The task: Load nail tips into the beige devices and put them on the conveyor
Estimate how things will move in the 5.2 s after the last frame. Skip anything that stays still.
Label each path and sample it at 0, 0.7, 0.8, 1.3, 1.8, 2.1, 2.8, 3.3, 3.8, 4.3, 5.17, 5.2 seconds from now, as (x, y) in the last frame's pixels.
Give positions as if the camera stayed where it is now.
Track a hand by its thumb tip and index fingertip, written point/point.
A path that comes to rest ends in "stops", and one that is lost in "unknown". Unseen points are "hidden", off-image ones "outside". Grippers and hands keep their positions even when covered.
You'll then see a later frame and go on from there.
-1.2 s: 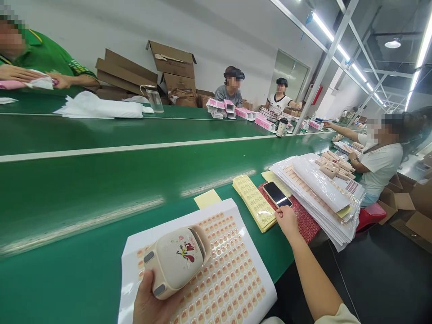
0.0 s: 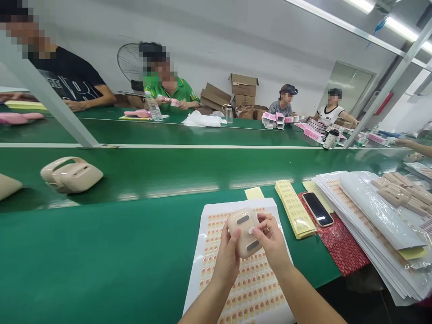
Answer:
beige handled device with cartoon print: (244, 232) (242, 230) (242, 233) (243, 230) (225, 228) (211, 223) (210, 222) (211, 225) (209, 225) (213, 225) (235, 231) (237, 232)
left hand: (238, 226)/(235, 216) (237, 229)/(231, 222) (237, 230)/(232, 222) (235, 226)/(233, 222) (220, 226)/(220, 214) (192, 219)/(206, 209) (192, 226)/(207, 211) (192, 226)/(210, 215) (196, 229)/(209, 216) (196, 227)/(220, 212) (242, 246)/(224, 215) (242, 247)/(226, 216)
right hand: (253, 228)/(255, 233) (253, 238)/(251, 242) (254, 240)/(251, 244) (249, 262)/(244, 266) (310, 223)/(310, 229) (303, 221)/(304, 217) (264, 210)/(263, 211) (224, 225)/(228, 228) (225, 223)/(228, 227) (240, 208)/(241, 206) (243, 216)/(247, 216) (241, 218)/(244, 218)

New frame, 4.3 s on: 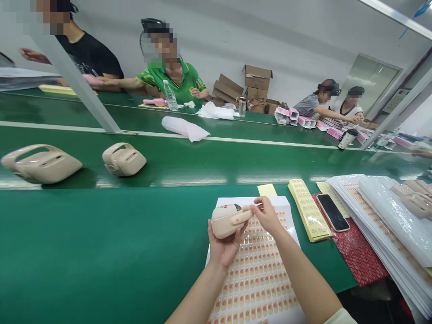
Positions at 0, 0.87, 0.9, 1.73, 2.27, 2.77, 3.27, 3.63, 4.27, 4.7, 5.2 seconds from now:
beige handled device with cartoon print: (228, 220) (250, 228) (251, 229) (255, 233) (254, 235) (236, 223) (232, 222) (232, 222) (230, 222) (240, 219) (251, 165)
left hand: (212, 220)/(234, 206) (256, 243)/(239, 211) (256, 245)/(241, 212) unknown
right hand: (254, 205)/(255, 203) (260, 214)/(263, 214) (258, 216)/(261, 216) (256, 227)/(258, 227) (249, 226)/(250, 205) (254, 230)/(255, 222) (248, 227)/(242, 225) (249, 226)/(243, 225) (247, 227)/(239, 227) (260, 209)/(261, 216) (253, 161)/(255, 163)

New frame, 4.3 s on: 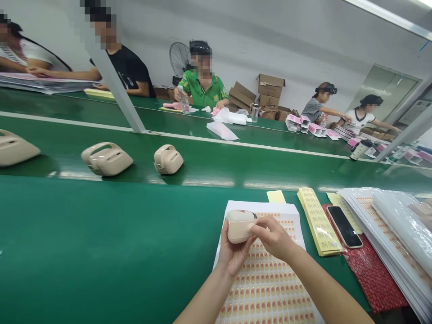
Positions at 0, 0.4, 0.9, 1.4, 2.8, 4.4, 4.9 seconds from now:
beige handled device with cartoon print: (241, 226) (251, 224) (263, 171) (260, 168) (277, 169) stops
beige handled device with cartoon print: (168, 160) (168, 160) (168, 160) (168, 160) (168, 160) (182, 159) (186, 158)
left hand: (229, 222)/(245, 216) (234, 228)/(251, 220) (265, 242)/(267, 248) (265, 245)/(266, 249) (268, 248)/(266, 247) (190, 169)/(176, 166) (194, 164)/(183, 160)
right hand: (257, 234)/(249, 232) (270, 216)/(270, 223) (264, 167)/(266, 169) (261, 167)/(263, 167) (333, 244)/(331, 245) unknown

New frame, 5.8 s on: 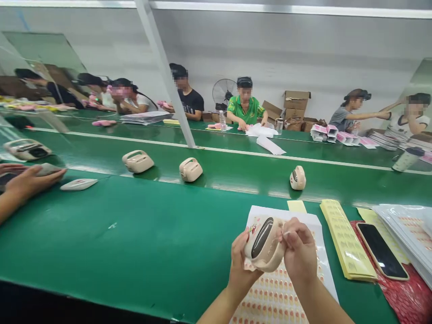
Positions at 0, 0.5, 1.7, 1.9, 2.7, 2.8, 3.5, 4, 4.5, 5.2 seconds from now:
beige handled device with cartoon print: (265, 243) (267, 269) (265, 252) (266, 253) (261, 248) (257, 250) (250, 270) (251, 281) (266, 301) (273, 307)
right hand: (290, 233)/(288, 238) (303, 222)/(301, 236) (268, 251)/(271, 253) (268, 250)/(271, 252) (277, 273)/(276, 273) (306, 257)/(306, 259) (354, 263)/(354, 258) outside (287, 289)/(288, 294) (280, 283)/(281, 294)

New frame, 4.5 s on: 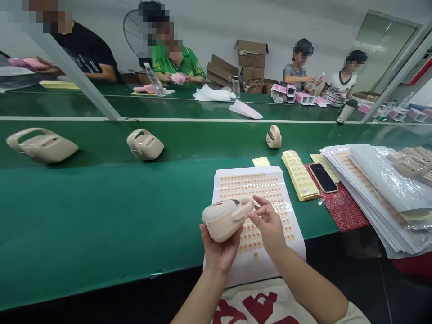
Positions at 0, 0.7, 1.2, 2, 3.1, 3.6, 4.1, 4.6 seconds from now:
beige handled device with cartoon print: (227, 219) (226, 219) (230, 222) (227, 223) (222, 220) (219, 221) stops
left hand: (204, 222)/(218, 206) (208, 223)/(221, 207) (211, 227)/(224, 207) (210, 226)/(223, 211) (204, 225)/(212, 207) (202, 226)/(208, 211) stops
right hand: (250, 214)/(254, 219) (246, 213)/(248, 221) (246, 214)/(247, 201) (247, 229)/(245, 222) (245, 219)/(240, 218) (242, 219)/(242, 219) (243, 220)/(243, 219) (242, 223)/(245, 216)

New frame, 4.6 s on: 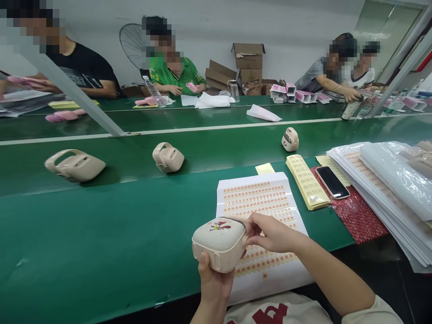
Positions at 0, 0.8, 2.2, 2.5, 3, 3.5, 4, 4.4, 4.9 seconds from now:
beige handled device with cartoon print: (220, 242) (222, 237) (222, 235) (241, 248) (244, 255) (243, 255) (244, 257) (244, 261) (245, 252)
left hand: (201, 253)/(210, 230) (203, 247)/(211, 226) (218, 247)/(211, 221) (245, 270)/(232, 226) (244, 274)/(242, 234) (244, 272)/(240, 235) (248, 276)/(239, 236) (245, 273)/(237, 239) (249, 275)/(234, 231)
right hand: (247, 244)/(250, 236) (244, 231)/(251, 233) (267, 279)/(262, 279) (266, 242)/(269, 246) (246, 246)/(252, 247) (250, 242)/(250, 249) (247, 264)/(245, 213) (237, 243)/(237, 225) (238, 249)/(237, 219)

